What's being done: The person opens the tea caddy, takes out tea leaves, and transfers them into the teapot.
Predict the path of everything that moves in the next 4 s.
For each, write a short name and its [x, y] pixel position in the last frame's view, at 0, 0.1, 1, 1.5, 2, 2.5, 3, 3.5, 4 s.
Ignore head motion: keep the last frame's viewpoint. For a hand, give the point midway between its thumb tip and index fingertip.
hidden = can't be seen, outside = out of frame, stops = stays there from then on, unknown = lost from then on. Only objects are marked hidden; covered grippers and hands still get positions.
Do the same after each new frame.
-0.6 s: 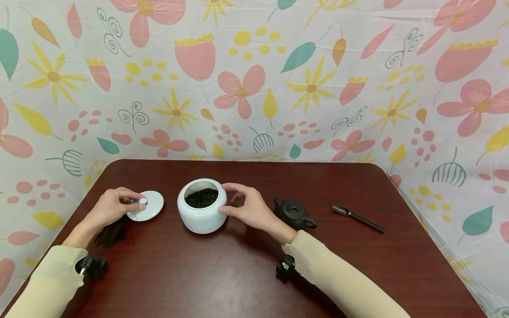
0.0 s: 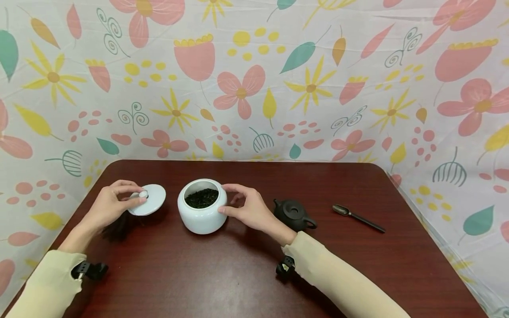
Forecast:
white ceramic tea caddy lid with tassel: [147, 200] [149, 199] [164, 190] [172, 187] [181, 185] [189, 188] [197, 189] [200, 191] [201, 192]
left hand: [153, 196] [155, 195] [169, 185] [177, 181] [186, 179] [195, 182] [205, 185] [209, 187] [211, 188]

